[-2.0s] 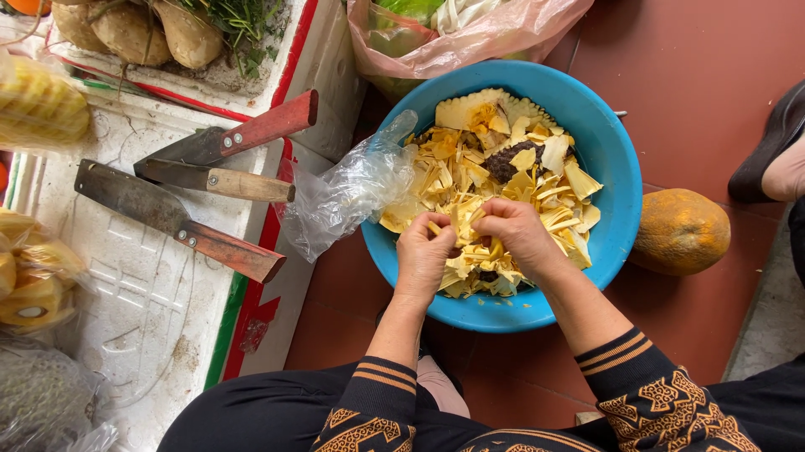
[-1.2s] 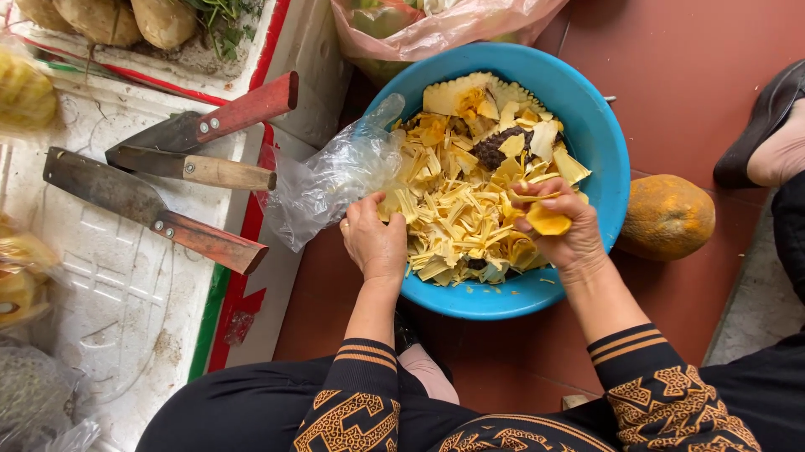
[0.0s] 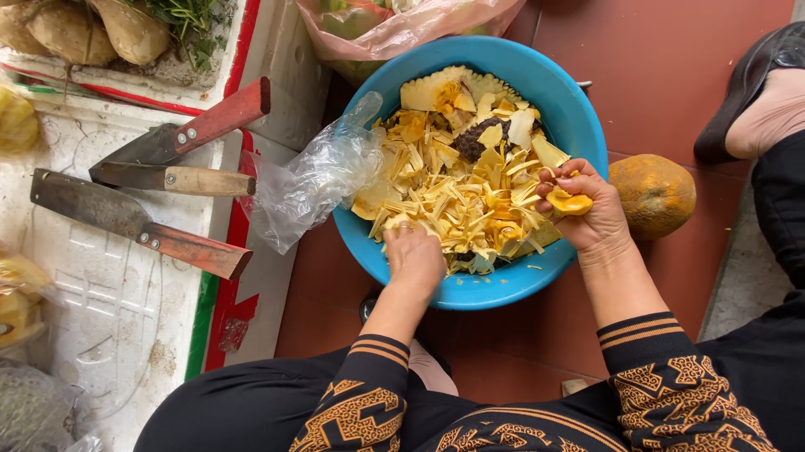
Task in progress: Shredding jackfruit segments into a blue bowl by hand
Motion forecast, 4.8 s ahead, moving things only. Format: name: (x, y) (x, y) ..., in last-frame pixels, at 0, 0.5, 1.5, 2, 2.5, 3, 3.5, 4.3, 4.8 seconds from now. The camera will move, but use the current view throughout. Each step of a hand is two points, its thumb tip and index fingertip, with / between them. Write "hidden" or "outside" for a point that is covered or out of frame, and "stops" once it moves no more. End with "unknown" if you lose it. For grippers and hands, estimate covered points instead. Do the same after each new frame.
bunch of yellow jackfruit pieces: (566, 198) (586, 201) (479, 231) (508, 247) (498, 257) (540, 217) (527, 226) (482, 267) (556, 226)
left hand: (434, 253)/(431, 249) (470, 264)/(474, 253) (447, 226)/(444, 211) (447, 220)/(445, 200) (454, 209)/(448, 206) (455, 234)/(446, 219) (443, 267)/(443, 266) (434, 257)/(432, 261) (422, 230)/(423, 222)
right hand: (563, 182)/(567, 169) (578, 181)/(572, 157) (462, 243)/(465, 234) (477, 229)/(476, 220) (466, 241)/(466, 233) (522, 194)/(520, 183) (512, 199)/(510, 190) (456, 253)/(466, 254) (555, 203)/(549, 201)

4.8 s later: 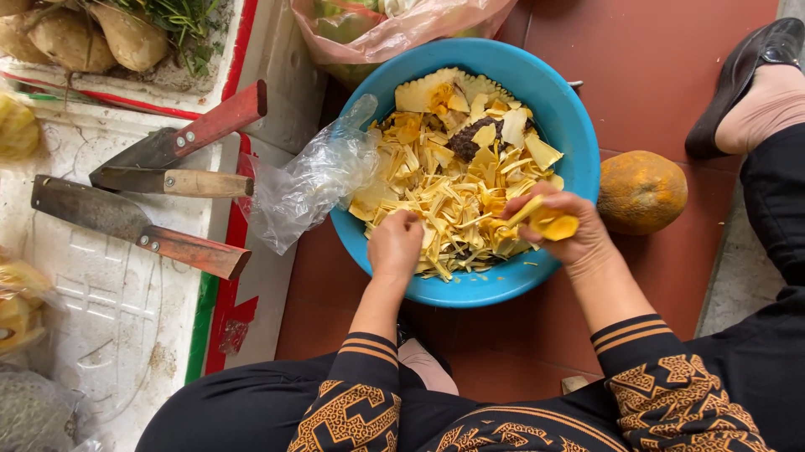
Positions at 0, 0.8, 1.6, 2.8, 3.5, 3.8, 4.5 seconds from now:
bunch of yellow jackfruit pieces: (550, 222) (581, 219) (557, 214) (561, 215) (527, 215) (580, 202) (532, 225)
left hand: (417, 228)/(418, 220) (486, 231)/(487, 228) (487, 226)/(487, 223) (470, 212)/(473, 212) (505, 219)/(510, 207) (496, 243)/(490, 222) (492, 225)/(476, 203)
right hand: (549, 199)/(543, 198) (561, 194)/(564, 184) (532, 191)/(533, 184) (541, 186)/(543, 182) (523, 181)/(528, 179) (577, 172)/(582, 168) (512, 203)/(507, 186)

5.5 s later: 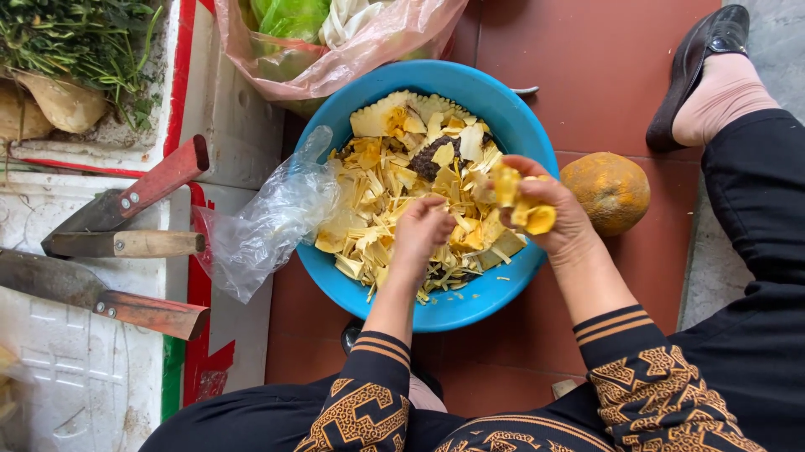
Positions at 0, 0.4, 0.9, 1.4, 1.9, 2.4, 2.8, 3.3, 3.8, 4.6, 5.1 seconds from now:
bunch of yellow jackfruit pieces: (525, 205) (545, 197) (556, 192) (484, 206) (509, 206) (543, 194) (541, 190) (532, 193) (532, 192) (535, 189) (527, 192)
left hand: (452, 215)/(449, 204) (474, 250)/(458, 231) (467, 238)/(458, 224) (463, 210)/(453, 183) (395, 198)/(384, 184) (420, 240)/(419, 247) (426, 232)/(416, 224) (452, 255)/(452, 253) (427, 236)/(428, 234) (420, 216)/(424, 201) (405, 264)/(418, 264)
right hand: (520, 183)/(506, 152) (564, 171)/(542, 154) (566, 168)/(550, 153) (492, 174)/(477, 168) (520, 180)/(497, 169) (571, 178)/(535, 158) (569, 174)/(535, 156) (554, 176)/(524, 160) (553, 175)/(523, 160) (555, 173)/(525, 157) (544, 174)/(515, 159)

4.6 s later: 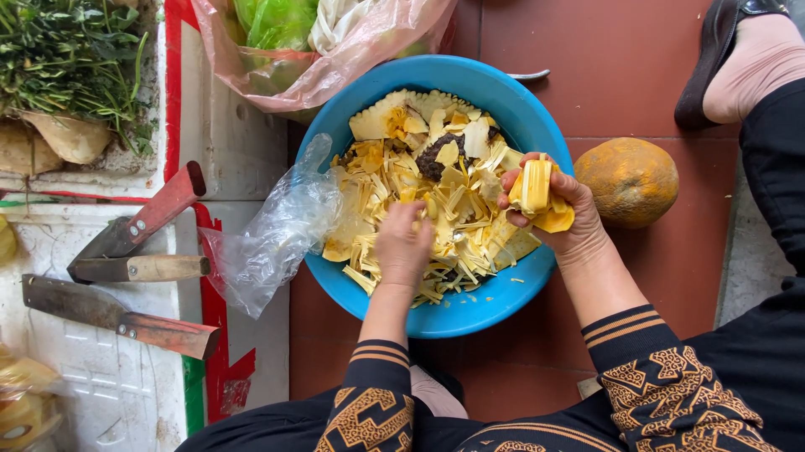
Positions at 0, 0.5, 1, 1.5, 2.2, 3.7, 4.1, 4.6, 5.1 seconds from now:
bunch of yellow jackfruit pieces: (540, 195) (531, 198) (524, 203) (517, 213) (475, 249) (465, 248) (505, 215) (510, 207) (509, 203)
crumpled clear plastic bag: (278, 231) (278, 231) (278, 231) (278, 231) (278, 231) (278, 231) (278, 231) (278, 231) (296, 209)
left hand: (425, 223)/(428, 208) (411, 273)/(424, 273) (429, 279)/(430, 278) (427, 280)/(423, 267) (417, 238)/(409, 222) (442, 233)/(437, 227) (409, 235)/(404, 232) (380, 220)/(380, 207) (270, 233)/(269, 200)
right hand: (560, 178)/(529, 161) (548, 179)/(517, 163) (539, 182)/(509, 167) (528, 194)/(503, 177) (464, 242)/(456, 219) (454, 233)/(434, 214) (526, 186)/(493, 172) (532, 178)/(500, 165) (532, 171)/(499, 158)

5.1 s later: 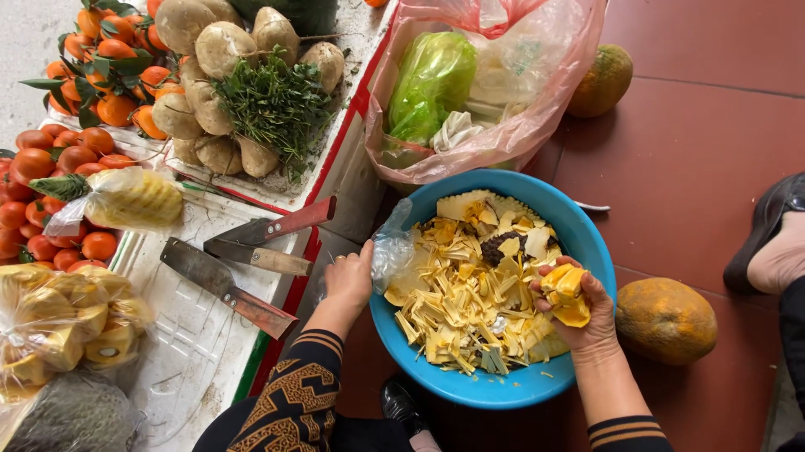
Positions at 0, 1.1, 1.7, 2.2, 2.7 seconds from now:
bunch of yellow jackfruit pieces: (566, 295) (580, 282) (581, 272) (577, 275) (583, 269)
crumpled clear plastic bag: (385, 255) (472, 65) (512, 82) (539, 142) (544, 122)
left hand: (361, 266)/(369, 242) (478, 71)/(475, 55) (534, 97)/(531, 91) (558, 145)/(550, 145) (492, 121)/(495, 126)
right hand: (591, 274)/(564, 257) (600, 267)/(578, 250) (606, 266)/(580, 245) (602, 274)/(577, 253) (607, 266)/(582, 247)

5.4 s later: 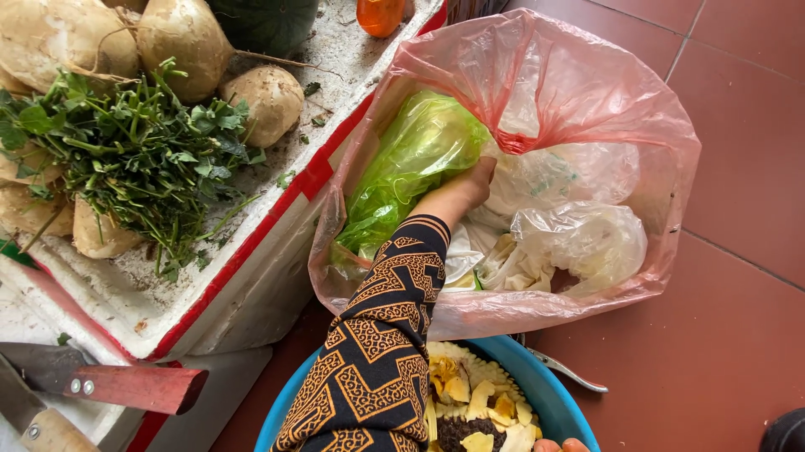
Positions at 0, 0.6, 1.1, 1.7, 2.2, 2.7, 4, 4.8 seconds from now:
flat clear plastic bag: hidden (508, 184) (439, 372) outside outside outside outside outside
left hand: (487, 179)/(481, 180) (490, 151)/(489, 151) (329, 332)/(347, 334) (238, 451)/(222, 396) outside outside outside outside

